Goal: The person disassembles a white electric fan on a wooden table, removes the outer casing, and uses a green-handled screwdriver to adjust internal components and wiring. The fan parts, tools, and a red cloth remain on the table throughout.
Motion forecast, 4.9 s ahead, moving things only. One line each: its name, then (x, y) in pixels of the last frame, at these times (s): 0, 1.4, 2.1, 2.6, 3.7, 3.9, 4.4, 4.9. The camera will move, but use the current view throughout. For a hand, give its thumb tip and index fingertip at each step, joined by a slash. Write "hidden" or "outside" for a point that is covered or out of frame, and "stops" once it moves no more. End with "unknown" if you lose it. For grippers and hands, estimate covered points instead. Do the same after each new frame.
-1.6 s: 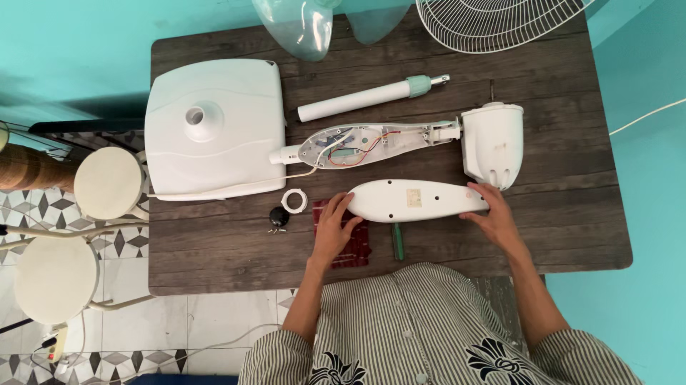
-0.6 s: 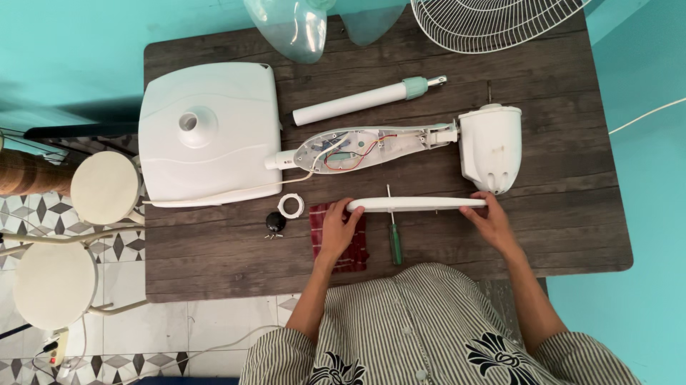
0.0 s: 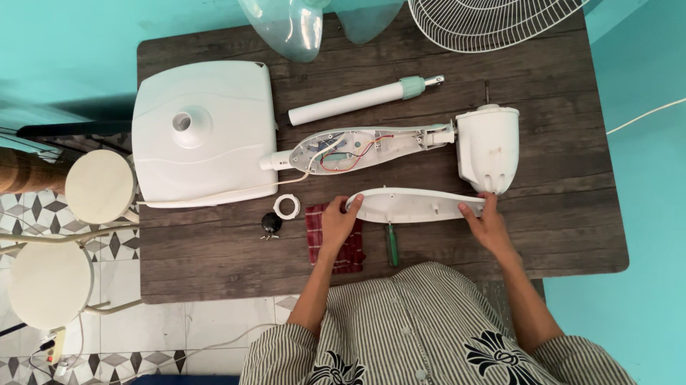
left hand: (360, 197)/(350, 200) (351, 207)/(357, 204) (354, 207)/(358, 202) (356, 206)/(357, 201) (349, 205)/(349, 198) (349, 205)/(350, 198) (349, 204)/(350, 198) (343, 201)/(345, 193)
right hand: (463, 205)/(481, 195) (472, 210)/(488, 196) (471, 212)/(487, 199) (469, 214)/(487, 198) (436, 207)/(442, 189) (435, 208)/(441, 189) (435, 209)/(443, 190) (451, 193)/(458, 177)

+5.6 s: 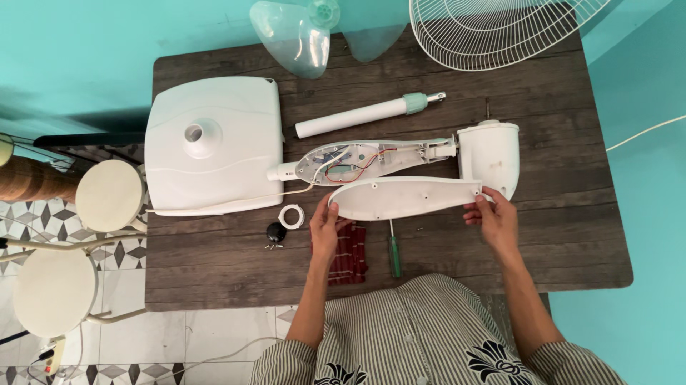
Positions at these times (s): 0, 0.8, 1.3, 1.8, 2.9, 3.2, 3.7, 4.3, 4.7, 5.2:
white oblong casing cover: (404, 198) (403, 205) (399, 210) (383, 195) (361, 75) (357, 81) (355, 85) (355, 90) (356, 110) (356, 110)
left hand: (334, 203)/(337, 192) (325, 204)/(332, 201) (330, 216)/(330, 202) (318, 206)/(312, 192) (305, 89)/(297, 83) (306, 95)/(298, 92) (306, 97)/(297, 92) (308, 100)/(299, 98) (311, 104)/(299, 99) (322, 129)/(306, 117)
right hand: (480, 196)/(479, 187) (483, 200)/(472, 194) (476, 210)/(480, 192) (454, 194)/(458, 177) (418, 71)/(423, 56) (410, 77)/(414, 61) (406, 82)/(409, 72) (404, 90)/(411, 77) (404, 91)/(412, 83) (403, 114)/(412, 97)

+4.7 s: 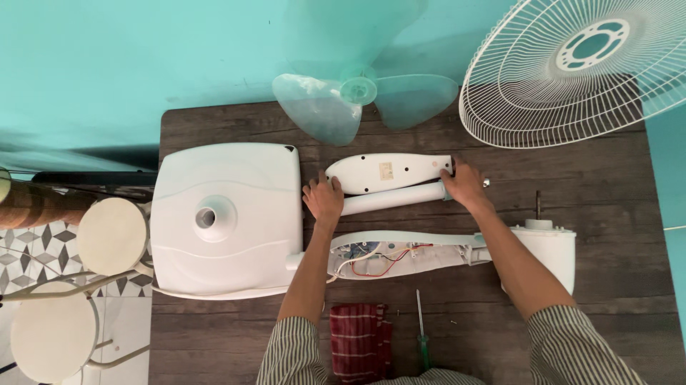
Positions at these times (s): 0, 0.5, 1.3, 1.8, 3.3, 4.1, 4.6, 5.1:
small metal screw: (452, 321) (452, 321) (452, 321) hidden hidden (432, 337) (402, 343) (331, 327)
left hand: (335, 180)/(321, 172) (347, 213)/(329, 197) (378, 282)/(369, 267) (390, 353)/(386, 339) (411, 376)/(407, 364) outside outside (322, 375)/(320, 367)
right hand: (443, 172)/(451, 160) (442, 203)/(453, 182) (439, 295)/(443, 274) (447, 365)/(448, 347) (461, 373)/(464, 365) outside/(439, 379) outside/(401, 383) outside/(387, 377)

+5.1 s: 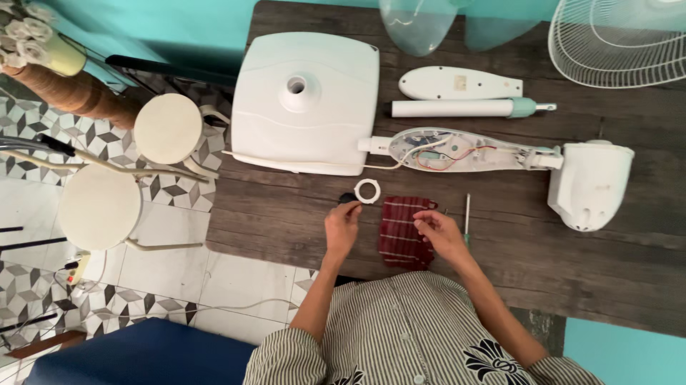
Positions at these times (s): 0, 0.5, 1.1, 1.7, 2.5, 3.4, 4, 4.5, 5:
small metal screw: (359, 205) (324, 220) (321, 221) hidden hidden hidden hidden hidden hidden
small metal screw: (431, 205) (431, 205) (431, 205) (431, 205) (431, 205) hidden hidden (426, 203) (377, 203)
left hand: (360, 208)/(358, 203) (321, 219)/(321, 215) (318, 220)/(321, 216) (320, 209)/(319, 204) (401, 205)/(401, 195) (420, 222)/(423, 202) (416, 224)/(424, 205) (421, 208)/(426, 201) (376, 209)/(372, 201)
right hand: (418, 223)/(414, 219) (411, 222)/(409, 217) (408, 224)/(407, 219) (418, 218)/(416, 213) (458, 224)/(462, 215) (469, 230)/(471, 221) (469, 230)/(471, 221) (459, 229)/(462, 221) (441, 230)/(442, 220)

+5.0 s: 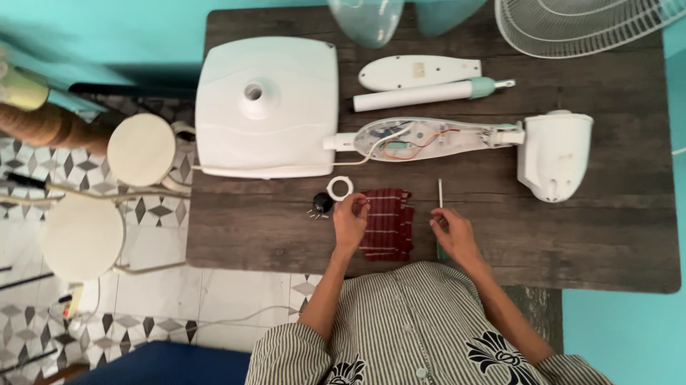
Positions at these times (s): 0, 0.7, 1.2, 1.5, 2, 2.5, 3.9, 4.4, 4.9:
green-handled screwdriver: (441, 202) (441, 202) (441, 202) (441, 202) (441, 202) (448, 218) (440, 185) (424, 157) (421, 155)
small metal screw: (367, 200) (318, 225) (319, 224) (319, 223) hidden hidden hidden hidden hidden
left hand: (367, 205)/(362, 198) (321, 231)/(315, 223) (322, 230)/(314, 222) (321, 227)/(316, 226) (327, 226)/(323, 222) (379, 222)/(377, 204) (384, 178)/(378, 150) (389, 168)/(391, 122) (389, 166)/(390, 122)
right hand: (433, 222)/(433, 212) (414, 226)/(414, 216) (410, 230)/(409, 220) (413, 230)/(412, 219) (423, 229)/(425, 219) (442, 234)/(458, 218) (437, 206)/(446, 200) (421, 176)/(419, 172) (419, 171)/(415, 168)

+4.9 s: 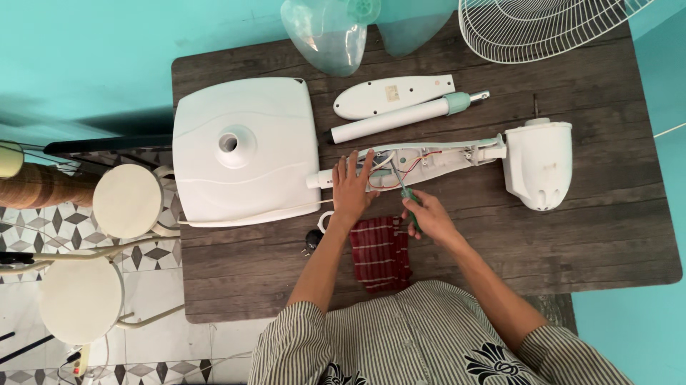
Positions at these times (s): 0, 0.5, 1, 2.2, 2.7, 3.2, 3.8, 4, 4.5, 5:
green-handled screwdriver: (405, 191) (405, 194) (405, 192) (410, 196) (408, 194) (410, 195) (411, 188) (414, 186) (417, 183) (411, 181)
left hand: (376, 194)/(371, 151) (376, 194)/(371, 151) (375, 194)/(370, 152) (393, 221)/(401, 189) (412, 219)/(414, 201) (420, 228)/(407, 198) (374, 203)/(359, 159) (370, 196)/(359, 158) stops
right hand: (406, 200)/(402, 195) (407, 198)/(402, 196) (410, 186)/(403, 195) (407, 189)/(409, 177) (410, 178)/(399, 180) (413, 187)/(405, 195) (414, 184)/(410, 181) (416, 184)/(416, 179) (417, 187)/(422, 181) (413, 189)/(410, 176)

